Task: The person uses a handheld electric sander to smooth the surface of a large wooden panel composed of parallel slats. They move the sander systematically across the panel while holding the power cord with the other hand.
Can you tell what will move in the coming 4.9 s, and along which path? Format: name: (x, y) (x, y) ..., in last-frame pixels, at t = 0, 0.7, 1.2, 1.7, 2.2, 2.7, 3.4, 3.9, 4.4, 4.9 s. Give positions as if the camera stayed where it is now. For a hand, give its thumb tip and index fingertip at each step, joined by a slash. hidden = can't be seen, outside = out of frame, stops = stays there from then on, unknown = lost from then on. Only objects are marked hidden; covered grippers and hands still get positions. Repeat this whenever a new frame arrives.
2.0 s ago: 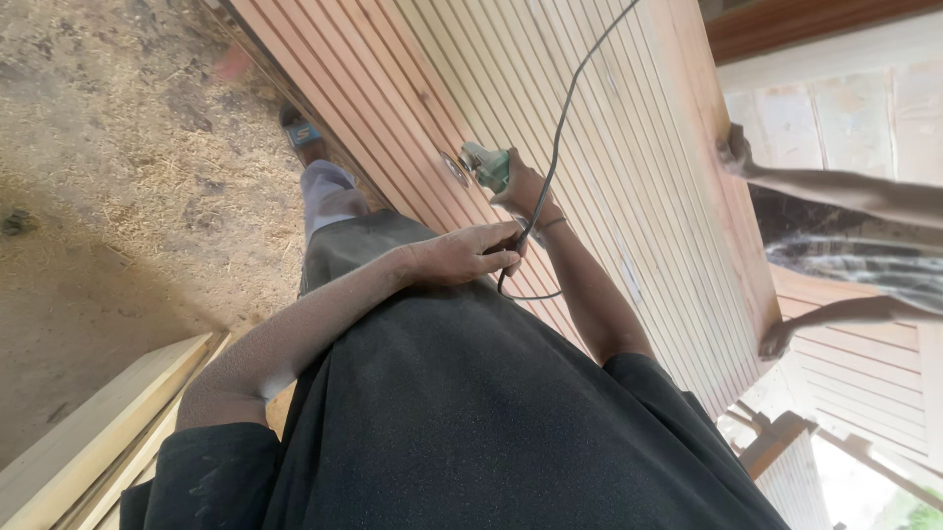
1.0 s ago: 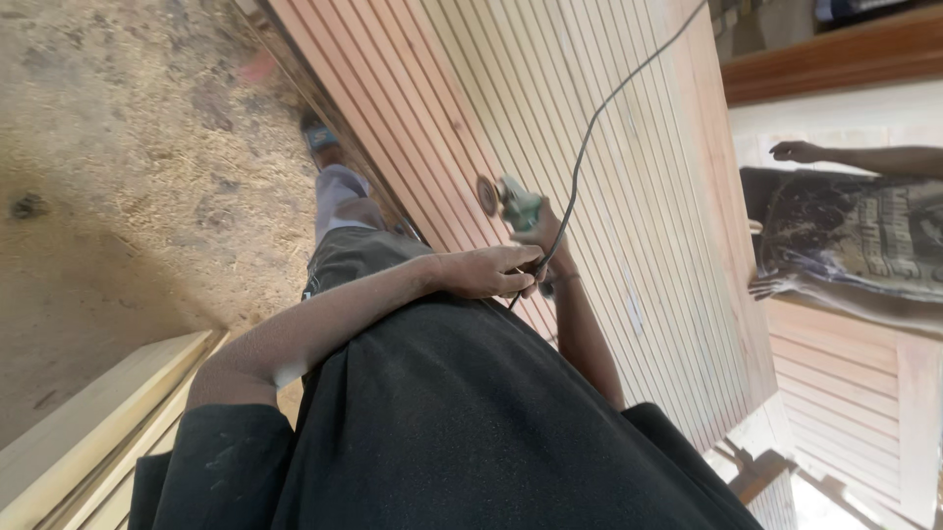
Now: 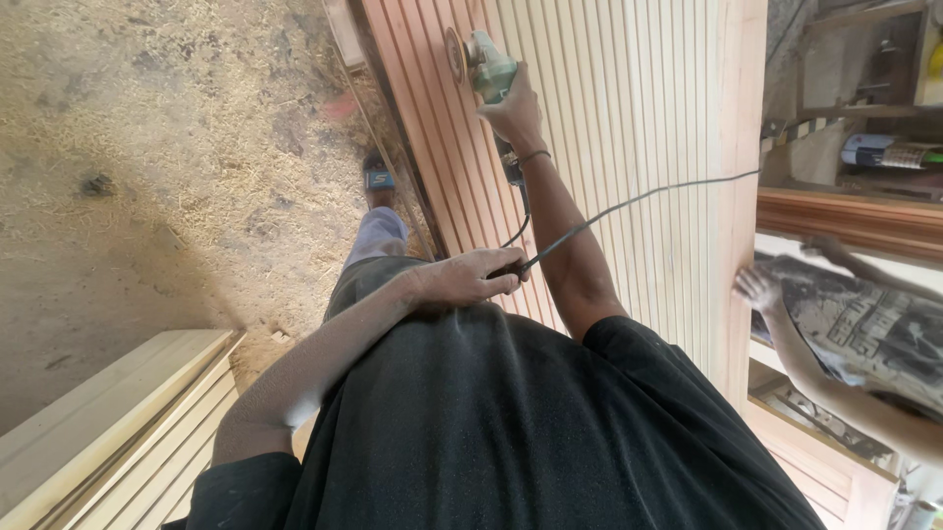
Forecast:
green electric disc sander: (495, 79) (527, 212) (551, 326) (572, 413) (563, 369) (498, 157) (465, 45) (460, 32) (493, 150) (520, 260)
black power cord: (597, 218) (614, 300) (634, 384) (625, 406) (612, 382) (578, 268) (529, 184) (525, 165) (546, 250) (578, 327)
left hand: (519, 281)/(517, 283) (539, 370)/(539, 366) (559, 455)/(560, 447) (569, 484)/(576, 445) (558, 452)/(557, 444) (484, 336)/(492, 330) (432, 257)/(458, 225) (430, 246)/(456, 210) (454, 317)/(463, 309) (510, 416)/(510, 407)
right hand: (481, 108)/(506, 68) (519, 239)/(537, 205) (544, 347)/(564, 314) (562, 436)/(584, 404) (545, 384)/(560, 366) (487, 182)/(511, 148) (455, 78)/(481, 34) (453, 70)/(482, 25) (483, 172)/(506, 129) (513, 285)/(536, 247)

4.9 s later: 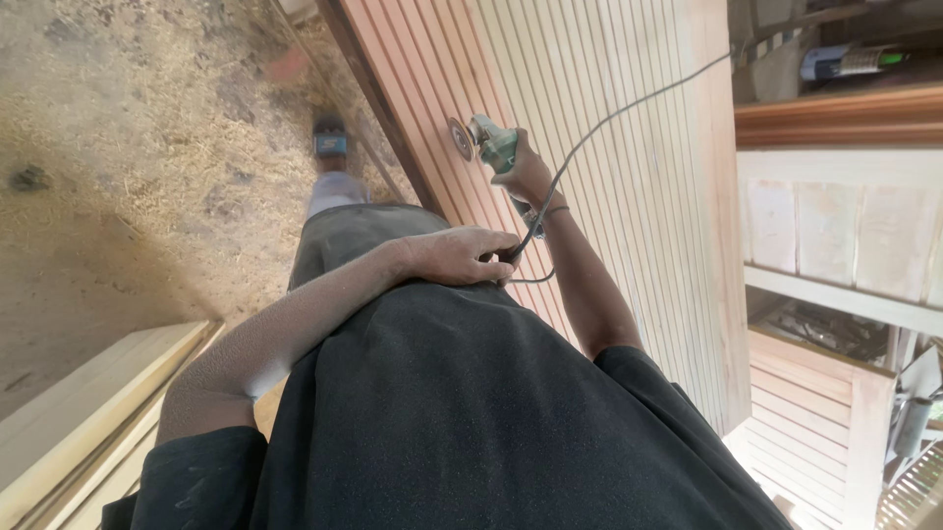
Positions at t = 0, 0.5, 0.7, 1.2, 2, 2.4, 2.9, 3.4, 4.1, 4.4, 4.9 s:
green electric disc sander: (498, 149) (530, 237) (541, 268) (573, 340) (440, 23) outside outside (446, 58) (516, 228) (537, 285) (563, 346)
black power cord: (572, 153) (575, 245) (578, 269) (610, 264) (544, 90) (498, 28) (502, 28) (532, 64) (586, 249) (599, 296) (626, 311)
left hand: (511, 272)/(510, 269) (541, 344)/(537, 338) (543, 363)/(544, 356) (565, 357)/(578, 349) (461, 174)/(464, 187) (403, 121)/(413, 130) (403, 114)/(408, 129) (462, 175)/(463, 183) (546, 333)/(544, 334) (556, 381)/(561, 375) (566, 403)/(574, 397)
right hand: (495, 177)/(513, 132) (528, 262)/(545, 219) (539, 294)/(555, 251) (574, 373)/(584, 333) (429, 54)/outside outside outside (446, 98)/(466, 33) (513, 252)/(530, 207) (539, 310)/(554, 266) (553, 352)/(577, 322)

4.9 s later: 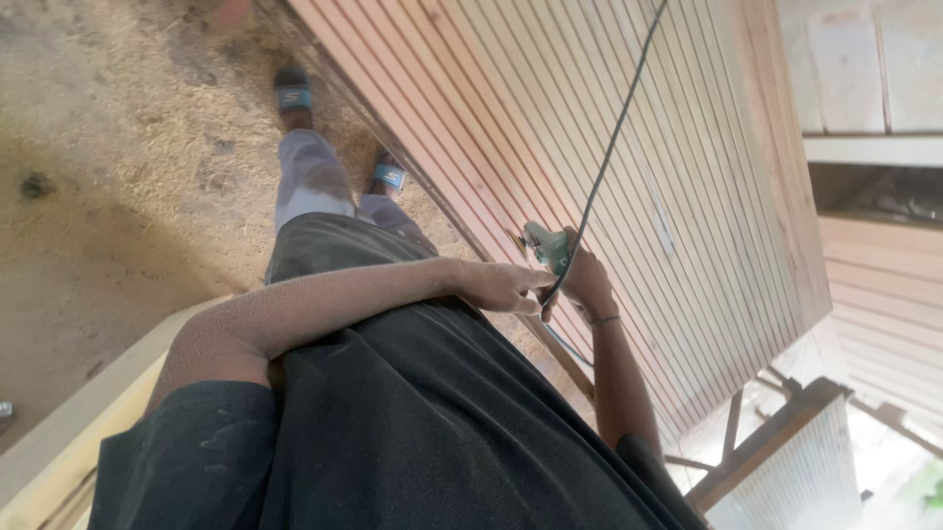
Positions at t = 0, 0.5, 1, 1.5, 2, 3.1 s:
green electric disc sander: (551, 250) (394, 63) outside outside outside (512, 210)
black power cord: (598, 180) (488, 32) outside outside outside (531, 232)
left hand: (536, 306)/(551, 300) (435, 187)/(443, 194) outside outside outside (528, 232)/(537, 228)
right hand: (540, 259)/(564, 220) (394, 101)/(405, 35) outside outside outside (518, 237)/(530, 194)

